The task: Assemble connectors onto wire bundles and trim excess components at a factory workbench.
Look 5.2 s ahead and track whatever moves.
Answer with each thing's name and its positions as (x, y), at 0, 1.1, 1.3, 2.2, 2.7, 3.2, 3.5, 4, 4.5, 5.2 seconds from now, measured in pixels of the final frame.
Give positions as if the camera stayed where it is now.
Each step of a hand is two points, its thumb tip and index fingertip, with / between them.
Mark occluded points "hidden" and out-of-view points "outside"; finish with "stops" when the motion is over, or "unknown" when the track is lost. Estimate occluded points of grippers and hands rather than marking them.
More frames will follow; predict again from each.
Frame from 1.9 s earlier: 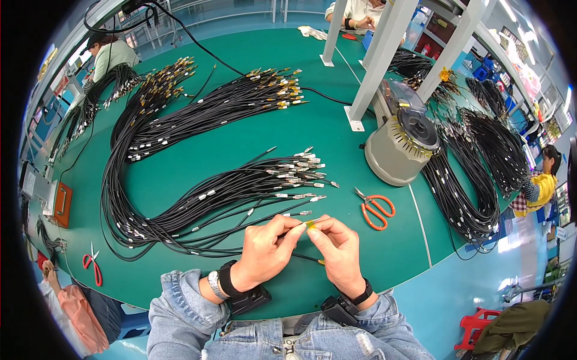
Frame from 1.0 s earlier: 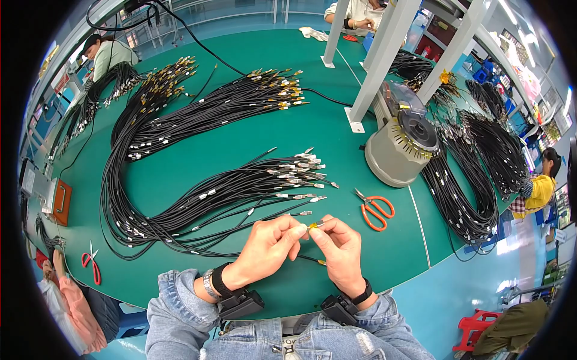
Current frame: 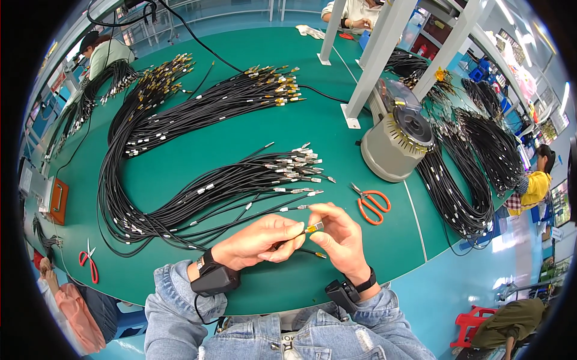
orange-handled scissors: (371, 203) (371, 203) (371, 203) (371, 203) (371, 203) (371, 203) (371, 203) (371, 203) (365, 199) (320, 271)
black cable with metal connector: (302, 232) (293, 269) stops
black cable with metal connector: (291, 208) (291, 208) (294, 214) (292, 212) (297, 213) (296, 224) (291, 227) (296, 228) (297, 238) (287, 263)
small yellow tape strip: hidden hidden (430, 145) (377, 190) (341, 202) (313, 204) (313, 206) (329, 195) (374, 172) (309, 222)
left hand: (301, 221)/(289, 249) (282, 215)/(279, 210) (283, 216)/(279, 211) (281, 217)/(279, 211) (292, 218)/(292, 212) (290, 228)/(287, 223) (279, 233)/(276, 225) (295, 235)/(294, 228) (294, 241)/(289, 239) (291, 266)/(271, 260)
right hand: (312, 235)/(309, 216) (447, 139)/(444, 143) (436, 139)/(434, 145) (381, 186)/(377, 195) (342, 204)/(339, 205) (310, 220)/(316, 207) (311, 222)/(315, 207) (330, 215)/(335, 197) (374, 209)/(376, 176) (322, 289)/(315, 223)

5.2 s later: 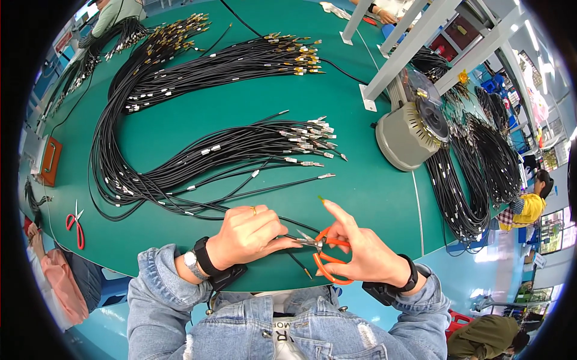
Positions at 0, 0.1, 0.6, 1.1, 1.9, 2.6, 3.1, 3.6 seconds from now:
orange-handled scissors: (328, 252) (327, 252) (326, 251) (329, 247) (324, 244) (330, 237) (375, 191) (387, 188)
black cable with metal connector: (296, 240) (295, 241) (294, 239) (295, 233) (287, 233) (288, 229) (301, 202) (297, 183)
small yellow tape strip: (321, 198) (319, 199) (310, 205) (320, 196) (308, 198) (322, 190) (386, 160) (348, 197)
left hand: (295, 244)/(275, 235) (294, 246)/(276, 235) (294, 241)/(277, 233) (298, 240)/(288, 228) (294, 241)/(294, 235) (294, 236)/(289, 234) (300, 206)/(299, 203) (295, 192)/(299, 190)
right hand: (324, 272)/(329, 200) (324, 269)/(328, 200) (322, 265)/(320, 204) (323, 260)/(327, 200) (321, 257)/(319, 199) (325, 246)/(326, 192) (372, 195)/(390, 163) (350, 203)/(350, 196)

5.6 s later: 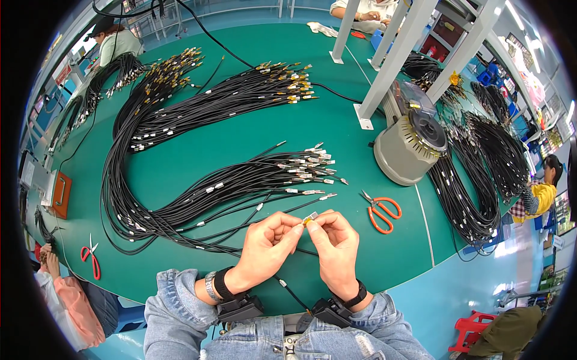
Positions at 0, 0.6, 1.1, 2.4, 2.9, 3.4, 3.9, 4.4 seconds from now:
black cable with metal connector: (300, 224) (296, 233) (305, 229) (304, 231) (314, 244) (302, 227) stops
small yellow tape strip: (307, 220) (311, 225) (311, 227) (310, 228) (320, 242) (307, 224) (304, 221) (308, 224)

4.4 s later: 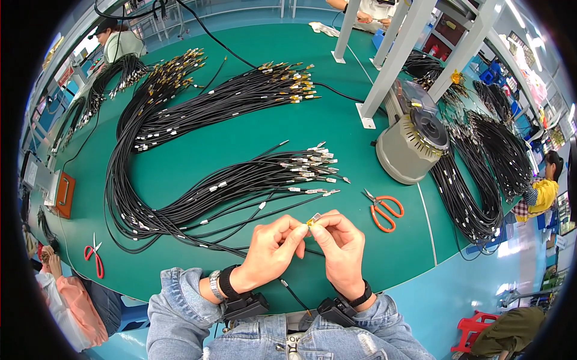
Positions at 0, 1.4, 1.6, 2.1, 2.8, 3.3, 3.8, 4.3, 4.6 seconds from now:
black cable with metal connector: (306, 226) (322, 240) (325, 259) stops
black cable with metal connector: (316, 197) (316, 197) (316, 197) (317, 197) (338, 217) (326, 224) (334, 225) stops
small yellow tape strip: (310, 222) (325, 239) (330, 260) stops
small yellow tape strip: hidden hidden hidden (448, 147) (375, 206) (349, 217) (358, 220) (340, 228) (338, 225)
left hand: (303, 229)/(305, 236) (314, 244)/(313, 253) (318, 261)/(318, 252) (293, 214)/(292, 205) (342, 226)/(342, 210) (297, 231)/(295, 225) (332, 234)/(334, 223) (322, 228)/(329, 217) (322, 230)/(329, 220)
right hand: (314, 229)/(314, 227) (345, 213)/(340, 211) (428, 175)/(424, 172) (454, 147)/(451, 150) (377, 213)/(374, 217) (352, 223)/(351, 224) (358, 225)/(358, 225) (338, 235)/(341, 234) (338, 234)/(339, 232)

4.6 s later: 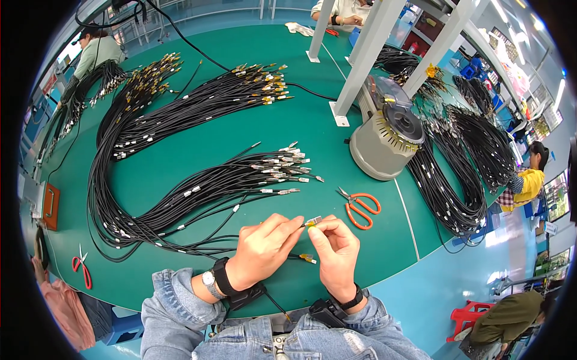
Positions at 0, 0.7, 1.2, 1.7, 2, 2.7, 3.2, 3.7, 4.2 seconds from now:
left hand: (295, 231)/(301, 220) (299, 233)/(300, 222) (296, 234)/(307, 224) (300, 235)/(308, 222) (305, 240)/(306, 225) (300, 231)/(301, 220) (301, 230)/(300, 224) (300, 229)/(298, 233) (301, 230)/(302, 241)

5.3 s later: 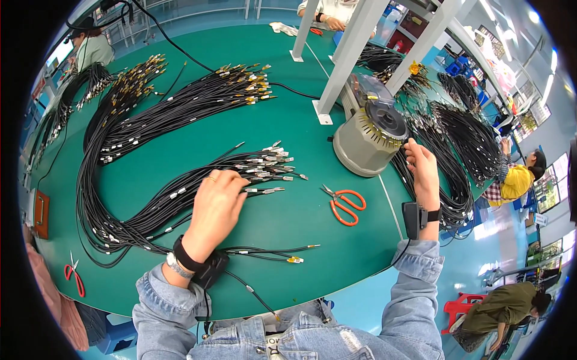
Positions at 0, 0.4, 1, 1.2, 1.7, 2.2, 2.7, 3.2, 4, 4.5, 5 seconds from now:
black cable with metal connector: hidden hidden (239, 192) (239, 192) (258, 186) (258, 188) (263, 215) (262, 224) (263, 224) (266, 221) (265, 219)
small yellow tape strip: hidden (404, 141) (399, 146) (357, 156) (295, 195) (292, 199) (279, 222) (275, 220) stops
left hand: (244, 198)/(245, 186) (222, 190)/(219, 181) (227, 216)/(224, 207) (234, 200)/(232, 188) (249, 195)/(250, 187) (249, 189)/(248, 185) (267, 221)/(264, 210) (266, 226)/(262, 211) (266, 227)/(266, 216) (260, 226)/(270, 211) (259, 224)/(266, 209)
right hand: (411, 142)/(406, 147) (409, 139)/(406, 144) (411, 143)/(408, 145) (363, 159)/(361, 164) (299, 198)/(300, 204) (295, 202)/(296, 208) (276, 230)/(277, 227) (274, 228)/(276, 224) (273, 227)/(275, 225) (275, 228)/(273, 222) (276, 224)/(273, 222)

